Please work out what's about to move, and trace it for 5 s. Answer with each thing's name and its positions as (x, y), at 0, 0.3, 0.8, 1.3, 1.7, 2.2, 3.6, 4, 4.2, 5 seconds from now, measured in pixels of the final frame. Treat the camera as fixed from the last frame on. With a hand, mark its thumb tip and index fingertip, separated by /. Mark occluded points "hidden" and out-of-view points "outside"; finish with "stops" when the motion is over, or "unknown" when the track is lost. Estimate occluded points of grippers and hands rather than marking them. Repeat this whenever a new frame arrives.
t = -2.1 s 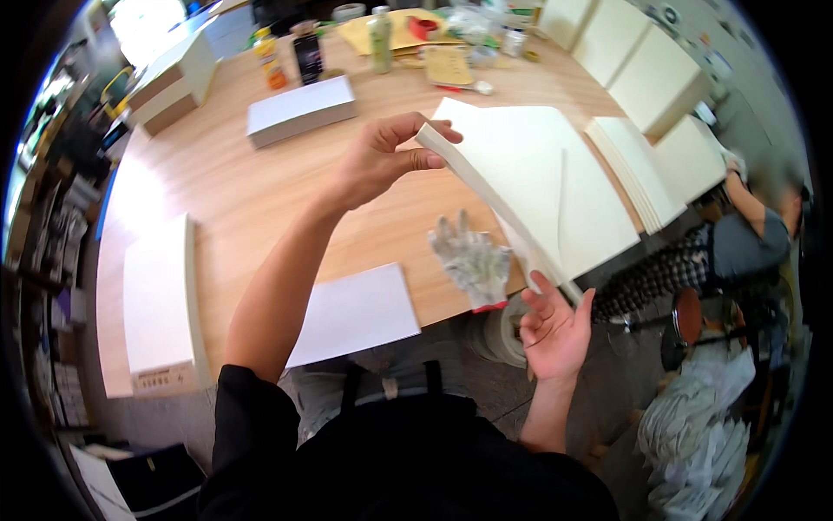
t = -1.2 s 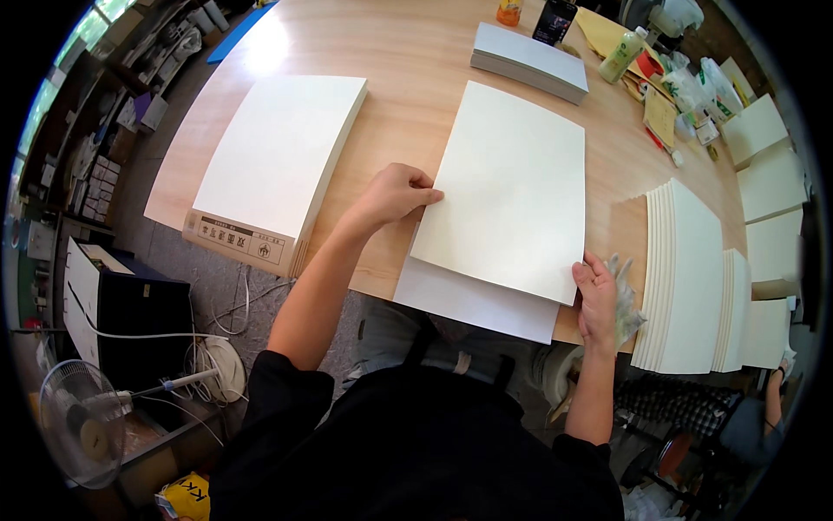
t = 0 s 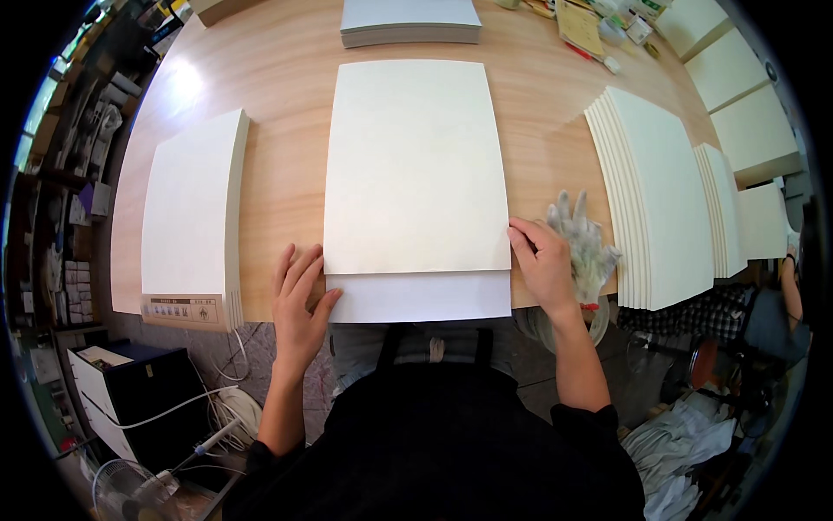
brown printed label sheet with white back: (419, 297) (419, 297) (419, 297) (419, 297) (437, 287) (427, 250) (438, 250) (412, 258) (432, 251) (436, 240)
white work glove with red cuff: (586, 250) (586, 250) (586, 250) (577, 231) (579, 251) (579, 251) (405, 256) (462, 248) (322, 232) (570, 230)
left hand: (333, 293)/(322, 259) (334, 291)/(321, 258) (331, 293)/(320, 257) (399, 309)/(402, 238) (396, 310)/(410, 243) (375, 252)/(359, 234) (437, 217)/(481, 232) (443, 222)/(491, 235) (440, 223)/(484, 235) (396, 255)/(418, 235)
right hand: (512, 231)/(512, 222) (511, 230)/(511, 221) (509, 231)/(509, 220) (563, 245)/(565, 235) (533, 284)/(545, 250) (480, 246)/(499, 235) (377, 290)/(377, 283) (443, 281)/(441, 275) (341, 285)/(327, 267) (568, 247)/(564, 234)

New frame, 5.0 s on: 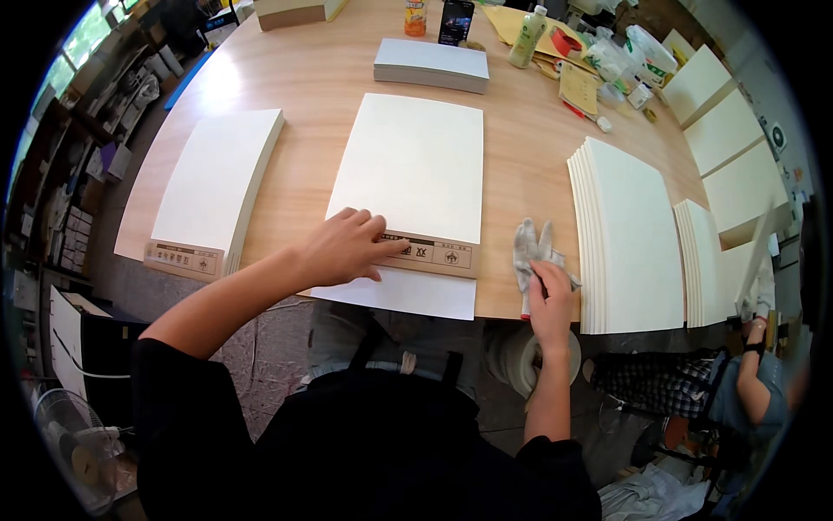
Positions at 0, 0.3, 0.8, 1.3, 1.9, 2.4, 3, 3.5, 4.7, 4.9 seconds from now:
cream paper pad: (414, 172) (413, 163) (336, 161) (212, 196) (211, 181) stops
cream paper pad: (638, 232) (638, 232) (638, 232) (638, 232) (638, 232) (638, 232) (638, 232) (638, 232) (622, 219) (521, 216)
brown printed label sheet with white back: (416, 251) (413, 234) (318, 215) (192, 264) (180, 259) stops
left hand: (380, 258)/(402, 245) (381, 237)/(381, 231) (246, 190)/(252, 184) (186, 280)/(168, 248) (179, 279)/(161, 247) (257, 174)/(258, 146) (606, 311)/(623, 301) (603, 310)/(623, 300) (566, 196)/(572, 184) (453, 161)/(464, 127)
right hand: (536, 276)/(534, 265) (540, 239)/(544, 232) (409, 156)/(398, 152) (252, 157)/(252, 162) (302, 140)/(313, 149) (505, 277)/(500, 269) (483, 507)/(502, 485) (540, 359)/(548, 344) (618, 352)/(592, 323) (569, 318)/(564, 277)

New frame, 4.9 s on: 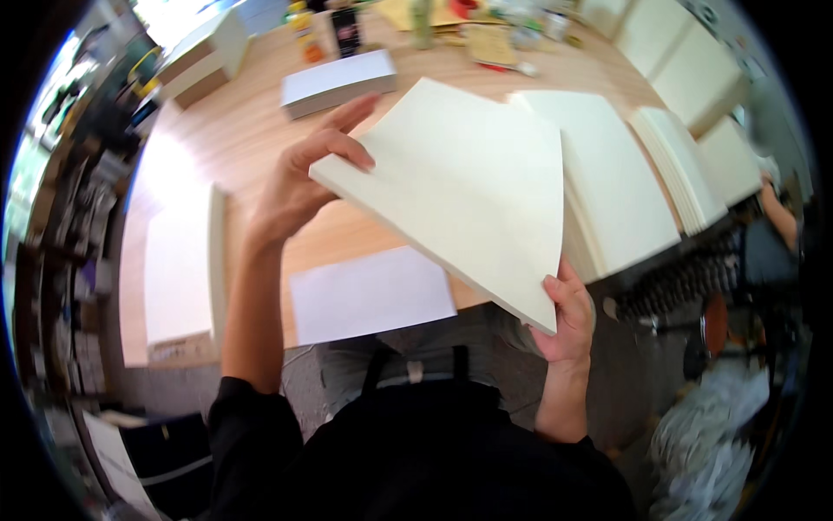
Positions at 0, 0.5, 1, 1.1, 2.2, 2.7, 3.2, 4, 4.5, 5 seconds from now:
cream paper pad: (462, 195) (366, 200) (361, 202) (362, 203) (354, 207) (352, 206) (347, 192) stops
brown printed label sheet with white back: (372, 294) (372, 294) (372, 294) (372, 294) (372, 294) (372, 294) (372, 294) (369, 272) (369, 272) (376, 268)
left hand: (364, 175)/(366, 137) (302, 241)/(306, 250) (300, 254)/(296, 256) (291, 284)/(283, 275) (305, 329)/(294, 302) (307, 325)/(289, 295) (365, 340)/(361, 270) (334, 286)/(319, 272) (342, 272)/(319, 268) (346, 276)/(323, 265)
right hand: (549, 275)/(531, 236) (448, 221)/(441, 211) (446, 225)/(446, 213) (449, 229)/(446, 223) (443, 244)/(445, 236) (446, 242)/(446, 231) (502, 260)/(505, 245) (420, 258)/(435, 247) (421, 254)/(435, 247) (420, 251)/(436, 243)

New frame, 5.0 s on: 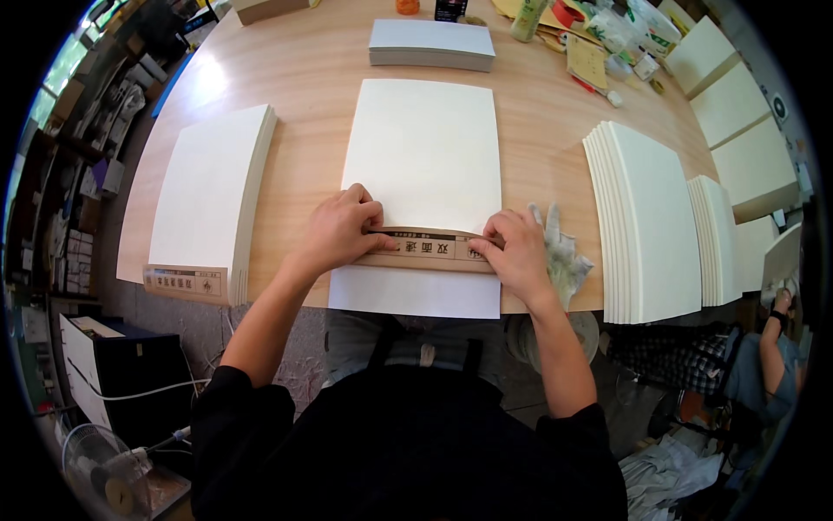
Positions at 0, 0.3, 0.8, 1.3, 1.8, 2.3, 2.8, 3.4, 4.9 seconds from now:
cream paper pad: (424, 163) (424, 163) (424, 163) (424, 163) (424, 163) (424, 163) (429, 130) (204, 184) (202, 195)
brown printed label sheet with white back: (427, 249) (421, 247) (432, 248) (434, 248) (435, 250) (430, 248) (430, 181) (201, 277) (183, 282)
white work glove with red cuff: (561, 258) (561, 258) (526, 251) (373, 257) (396, 258) (549, 263) (560, 233) stops
left hand: (389, 246)/(368, 228) (399, 243)/(436, 217) (400, 239)/(479, 237) (422, 233)/(484, 238) (418, 233)/(483, 237) (392, 257)/(424, 239) (370, 156)/(362, 153) (184, 288)/(166, 266) (623, 308)/(638, 295)
right hand: (473, 244)/(491, 242) (489, 230)/(499, 222) (532, 256)/(534, 250) (369, 283)/(367, 275) (371, 288)/(370, 282) (558, 259)/(557, 253) (515, 169)/(500, 184) (253, 156)/(253, 154) (551, 328)/(559, 316)

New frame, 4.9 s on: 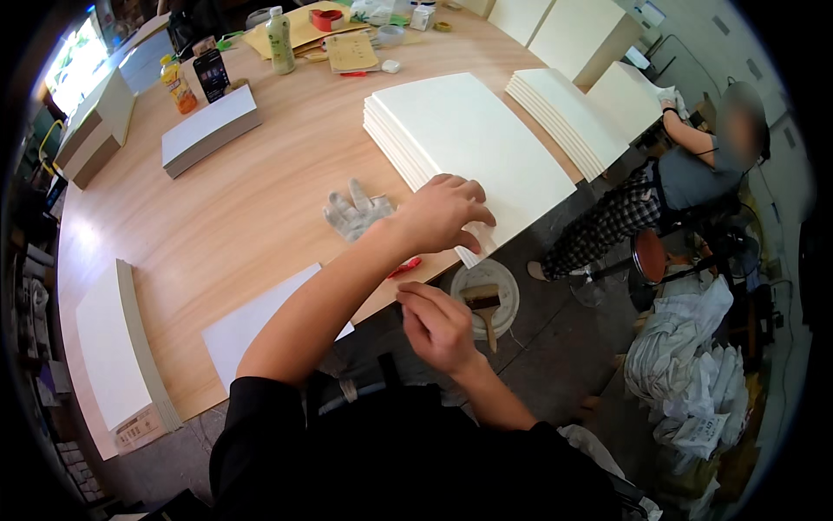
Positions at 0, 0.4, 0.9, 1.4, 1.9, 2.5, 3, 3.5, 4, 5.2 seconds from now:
cream paper pad: (475, 150) (475, 147) (464, 135) (382, 190) (245, 239) (235, 250) (233, 253) (232, 252) (219, 246) (219, 246)
brown printed label sheet with white back: (254, 328) (254, 328) (254, 328) (254, 328) (254, 328) (254, 328) (254, 328) (254, 328) (254, 328) (284, 309)
left hand: (479, 242)/(488, 221) (480, 229)/(484, 215) (491, 178)/(484, 164) (295, 204)/(306, 177) (198, 281)/(210, 286) (211, 307)/(210, 310) (235, 373)/(216, 352) (234, 376)/(215, 351) (246, 361)/(211, 328) (249, 317)/(230, 320)
right hand: (410, 305)/(406, 292) (454, 290)/(466, 284) (467, 285)/(473, 286) (487, 258)/(462, 235) (335, 237)/(322, 227) (328, 248)/(325, 231) (340, 261)/(340, 252) (335, 266)/(336, 254) (342, 253)/(340, 247) (316, 279)/(326, 269)

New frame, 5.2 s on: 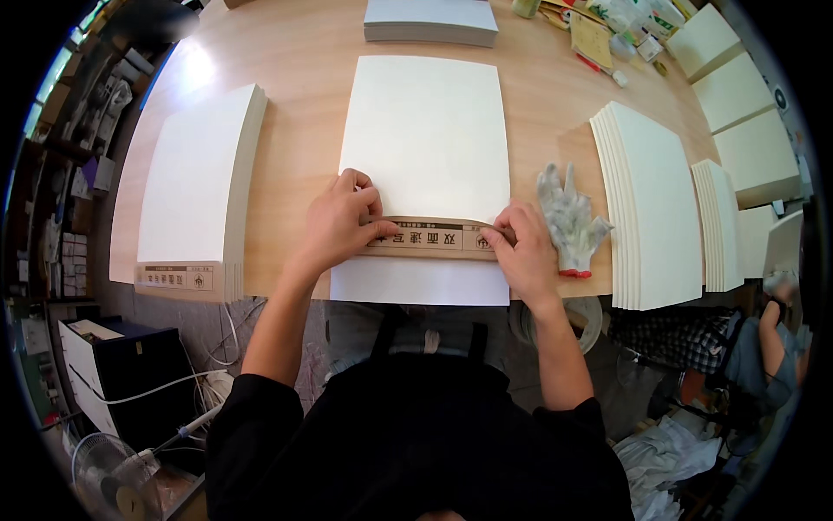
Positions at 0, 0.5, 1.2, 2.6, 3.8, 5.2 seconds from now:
cream paper pad: (427, 146) (427, 146) (427, 146) (432, 137) (186, 204) (218, 182)
brown printed label sheet with white back: (429, 238) (436, 236) (454, 239) (442, 223) (186, 281) (196, 302)
white work glove with red cuff: (571, 221) (562, 215) (411, 240) (565, 248) (578, 242) (578, 242)
left hand: (393, 228)/(368, 219) (422, 218)/(490, 225) (432, 223)/(486, 229) (407, 227)/(419, 215) (178, 292)/(154, 262) (636, 277)/(653, 261)
right hand: (486, 232)/(502, 230) (537, 197)/(541, 188) (399, 274)/(398, 265) (564, 198)/(567, 189) (224, 169)/(234, 162) (577, 295)/(594, 280)

